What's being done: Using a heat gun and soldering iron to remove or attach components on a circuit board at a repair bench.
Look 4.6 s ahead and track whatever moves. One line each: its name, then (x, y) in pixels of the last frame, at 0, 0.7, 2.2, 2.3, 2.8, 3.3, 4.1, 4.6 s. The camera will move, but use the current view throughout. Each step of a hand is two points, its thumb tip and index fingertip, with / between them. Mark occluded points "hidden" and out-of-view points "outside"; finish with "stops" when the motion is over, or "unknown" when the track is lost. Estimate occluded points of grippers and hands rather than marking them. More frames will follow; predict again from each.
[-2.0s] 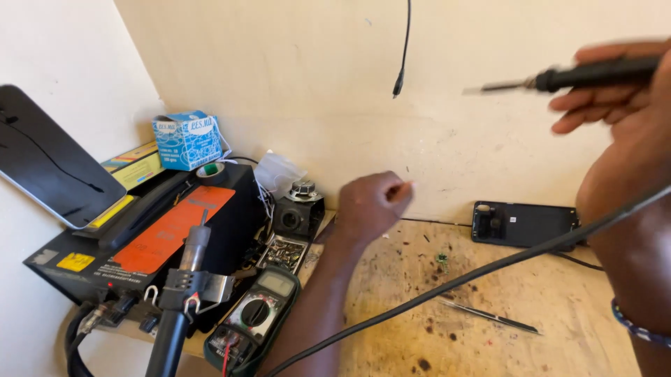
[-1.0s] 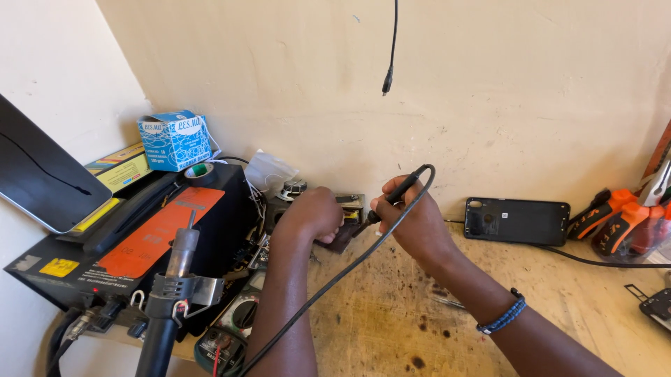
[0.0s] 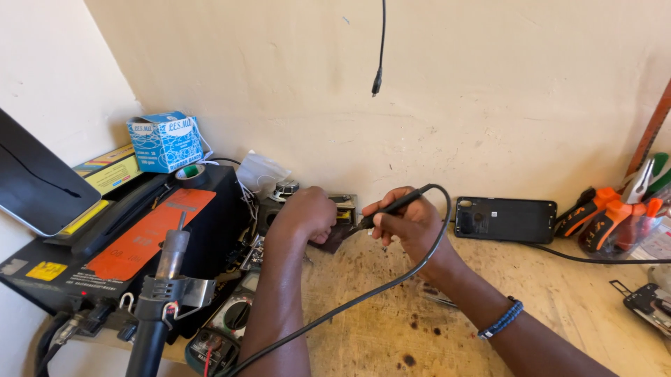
black corded soldering iron: (380, 214) (403, 200) (433, 193) (463, 189) (600, 144) (517, 214) (623, 191) (483, 207)
left hand: (332, 218)/(331, 233) (332, 216)/(335, 230) (334, 221)/(334, 234) (340, 213)/(340, 226) (413, 227)/(418, 239) (408, 222)/(414, 222) (464, 227)/(471, 231) (451, 192)/(469, 228)
right hand: (374, 218)/(384, 205) (397, 200)/(407, 189) (419, 194)/(436, 183) (449, 190)/(469, 181) (608, 131)/(634, 137) (504, 201)/(516, 201) (606, 165)/(627, 172) (459, 230)/(459, 222)

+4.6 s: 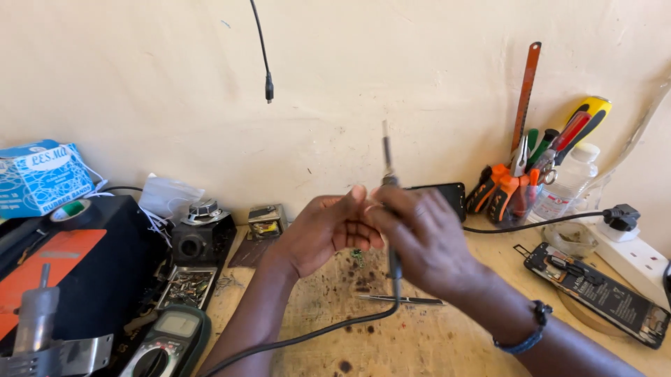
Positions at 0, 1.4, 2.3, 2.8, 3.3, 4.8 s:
black corded soldering iron: (391, 199) (356, 204) (335, 192) (335, 191) (335, 192) (364, 208)
metal tweezers: (404, 299) (404, 299) (404, 299) (378, 298) hidden hidden
left hand: (361, 188)/(385, 220) (370, 218)/(366, 204) (345, 204)/(344, 189) (346, 204)/(345, 190) (346, 204)/(345, 190) (370, 216)/(367, 215)
right hand: (372, 225)/(371, 217) (431, 219)/(418, 223) (388, 258)/(384, 257) (380, 301)/(378, 296) (380, 279)/(375, 280) (366, 242)/(345, 225)

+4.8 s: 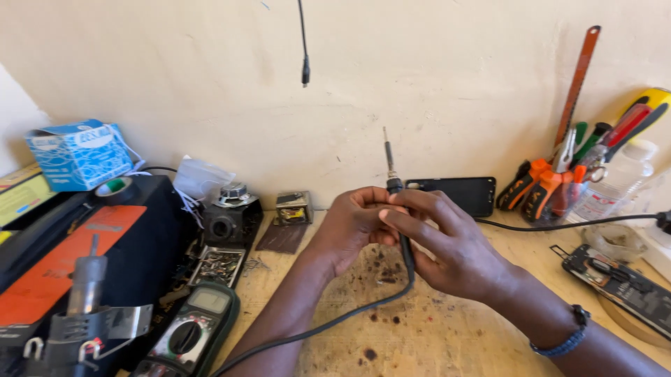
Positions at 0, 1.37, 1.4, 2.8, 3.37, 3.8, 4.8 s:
black corded soldering iron: (397, 199) (495, 164) (495, 164) (434, 203) (418, 210) (386, 201) (336, 202)
small coil of solder wire: hidden hidden hidden hidden hidden (302, 193) (279, 178)
left hand: (402, 208)/(399, 207) (376, 287)/(381, 275) (375, 286)/(380, 274) (325, 226)/(329, 228) (271, 257)/(271, 257) (299, 181)/(310, 174) (282, 167)/(281, 159)
right hand: (400, 234)/(380, 215) (565, 136)/(537, 156) (564, 135)/(533, 158) (433, 196)/(432, 197) (410, 217)/(423, 201) (377, 203)/(383, 199) (319, 195)/(336, 198)

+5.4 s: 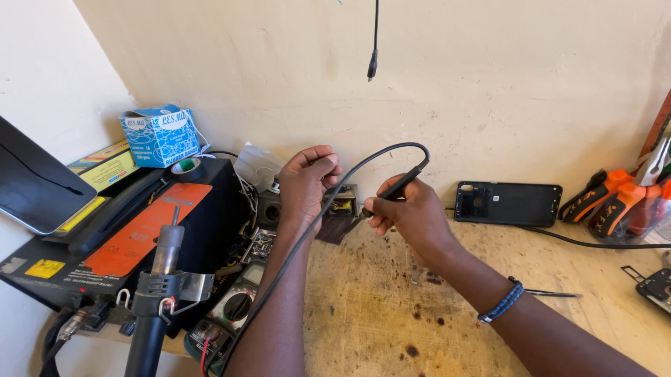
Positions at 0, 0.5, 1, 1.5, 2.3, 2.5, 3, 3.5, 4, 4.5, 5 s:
black corded soldering iron: (380, 202) (388, 199) (391, 199) (437, 183) (473, 221) (436, 245) (419, 251) (441, 218) (447, 217) (423, 237) (431, 228)
small coil of solder wire: hidden hidden hidden hidden (370, 213) (369, 214) (369, 225) (396, 226) (399, 264) (369, 228) (378, 239)
left hand: (335, 158)/(330, 151) (339, 162)/(334, 150) (347, 205)/(348, 210) (350, 221)/(355, 213) (386, 226)/(392, 224) (384, 229)/(383, 222) (377, 234)/(381, 232) (413, 238)/(414, 232) (417, 260)/(418, 254) (388, 220)/(387, 218) (389, 235)/(391, 231)
right hand: (366, 201)/(378, 197) (375, 197)/(386, 194) (378, 199)/(389, 196) (425, 182)/(432, 181) (458, 244)/(455, 218) (431, 275)/(418, 262) (413, 278)/(406, 273) (423, 249)/(425, 237) (434, 239)/(425, 236) (405, 269)/(411, 259) (416, 256)/(413, 249)

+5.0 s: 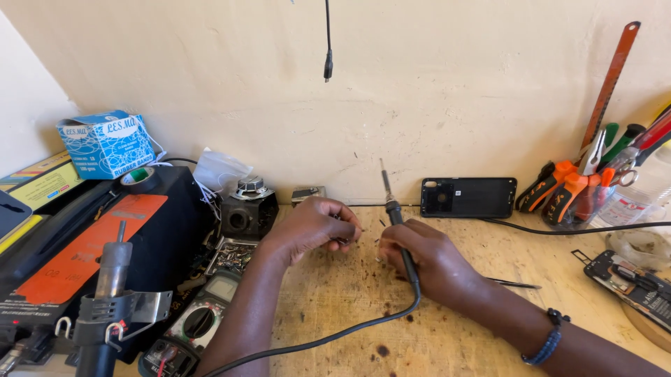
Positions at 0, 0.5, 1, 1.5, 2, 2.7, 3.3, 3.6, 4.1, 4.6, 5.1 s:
black corded soldering iron: (397, 223) (408, 209) (432, 203) (481, 194) (446, 210) (444, 217) (455, 214) (444, 216) (419, 215) (391, 213) (392, 213)
small coil of solder wire: (347, 238) (357, 248) (348, 246) (347, 245) (348, 248) (355, 245) (353, 256) hidden hidden hidden hidden
left hand: (357, 233)/(359, 229) (380, 240)/(382, 236) (368, 241)/(370, 238) (363, 237)/(363, 239) (364, 245)/(366, 241) (372, 254)/(371, 253) (370, 255)/(373, 252) (367, 227)/(375, 221) (400, 231)/(413, 225) (392, 216)/(394, 221) (395, 218)/(389, 229)
right hand: (384, 252)/(381, 245) (390, 237)/(388, 230) (427, 224)/(409, 210) (534, 149)/(470, 188) (443, 205)/(440, 206) (441, 198)/(434, 214) (447, 198)/(443, 211) (429, 222)/(421, 213) (427, 229)/(402, 202) (608, 226)/(623, 254) (611, 236)/(655, 266)

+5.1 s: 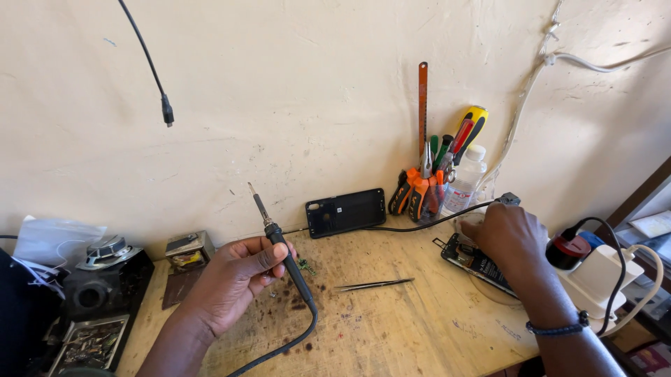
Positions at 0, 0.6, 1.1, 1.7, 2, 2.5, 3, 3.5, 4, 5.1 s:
black corded soldering iron: (280, 245) (266, 242) (261, 249) (273, 246) (336, 204) (314, 218) (310, 221) (341, 215) (328, 224) (331, 238)
small clear plastic flux container: (472, 223) (434, 219) (290, 244) (282, 250) (277, 253) stops
left hand: (284, 249)/(280, 261) (272, 244)/(266, 256) (271, 250)/(264, 261) (275, 252)/(277, 270) (235, 226)/(246, 238) (239, 247)/(231, 240) (250, 257)/(250, 250) (254, 286)/(263, 274) (263, 295)/(266, 286) (270, 289)/(268, 282)
right hand: (459, 223)/(490, 239) (421, 228)/(434, 219) (284, 256)/(290, 236) (277, 277)/(262, 255) (340, 189)/(332, 198) (315, 204)/(311, 211) (308, 209)/(307, 214) (354, 184)/(346, 198) (322, 226)/(332, 217) (326, 227)/(332, 230)

